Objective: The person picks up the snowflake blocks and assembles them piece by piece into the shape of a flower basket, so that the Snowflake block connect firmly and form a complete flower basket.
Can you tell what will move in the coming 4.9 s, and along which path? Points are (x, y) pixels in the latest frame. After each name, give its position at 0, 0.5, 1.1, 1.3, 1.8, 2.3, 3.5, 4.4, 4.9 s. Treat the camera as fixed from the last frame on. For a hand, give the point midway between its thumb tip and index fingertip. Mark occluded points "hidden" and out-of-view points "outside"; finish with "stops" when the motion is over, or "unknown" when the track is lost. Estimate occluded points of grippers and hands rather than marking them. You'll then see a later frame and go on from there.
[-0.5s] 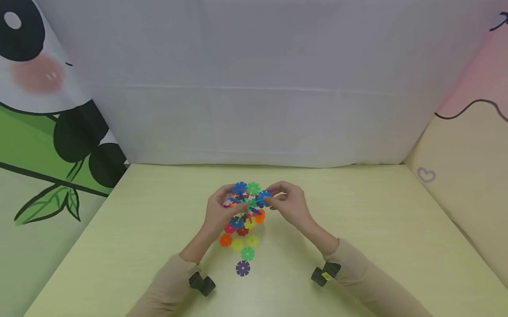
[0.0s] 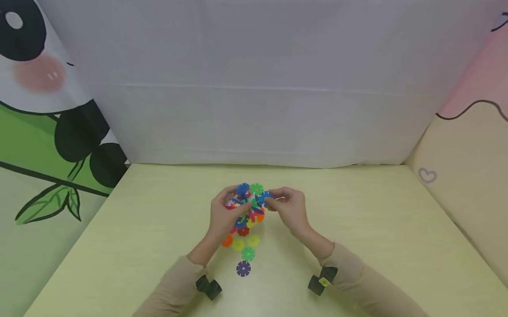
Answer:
multicolored snowflake block assembly: (248, 207) (248, 210) (250, 210) (249, 208) (244, 205) (236, 202) (241, 202) (246, 199) (246, 198)
blue snowflake block: (244, 190) (243, 193) (244, 193) (244, 190) (235, 187) (227, 185) (231, 185) (236, 183) (238, 184)
green snowflake block: (256, 189) (256, 192) (258, 194) (257, 190) (250, 187) (241, 185) (245, 184) (249, 180) (250, 179)
blue snowflake block: (266, 198) (266, 201) (266, 203) (266, 199) (259, 195) (251, 192) (255, 191) (260, 185) (261, 182)
dark blue snowflake block: hidden hidden (260, 216) (268, 215) (290, 215) (312, 214) stops
left hand: (242, 194) (243, 198) (244, 197) (243, 195) (235, 192) (224, 194) (227, 193) (233, 192) (235, 191)
right hand: (259, 196) (258, 199) (258, 200) (258, 196) (271, 189) (266, 210) (257, 214) (257, 203) (252, 206)

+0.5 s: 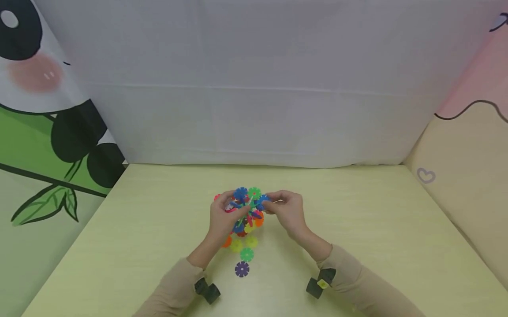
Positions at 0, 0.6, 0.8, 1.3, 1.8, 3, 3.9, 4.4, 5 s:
multicolored snowflake block assembly: (247, 210) (248, 211) (248, 208) (242, 206) (234, 203) (239, 202) (245, 200) (245, 199) (246, 203)
blue snowflake block: (241, 194) (243, 193) (242, 191) (234, 187) (225, 185) (230, 185) (234, 184) (237, 184) (235, 196)
green snowflake block: (255, 193) (256, 194) (256, 191) (248, 187) (240, 185) (243, 184) (247, 180) (248, 179) (242, 186)
blue snowflake block: (264, 202) (264, 203) (264, 200) (257, 195) (249, 192) (254, 191) (259, 186) (259, 183) (254, 186)
dark blue snowflake block: hidden (259, 216) (267, 216) (289, 215) (311, 215) stops
left hand: (241, 198) (242, 198) (242, 195) (234, 193) (222, 194) (226, 194) (232, 192) (233, 192) (235, 190)
right hand: (257, 199) (257, 201) (257, 197) (270, 189) (265, 210) (255, 215) (255, 204) (251, 207) (256, 208)

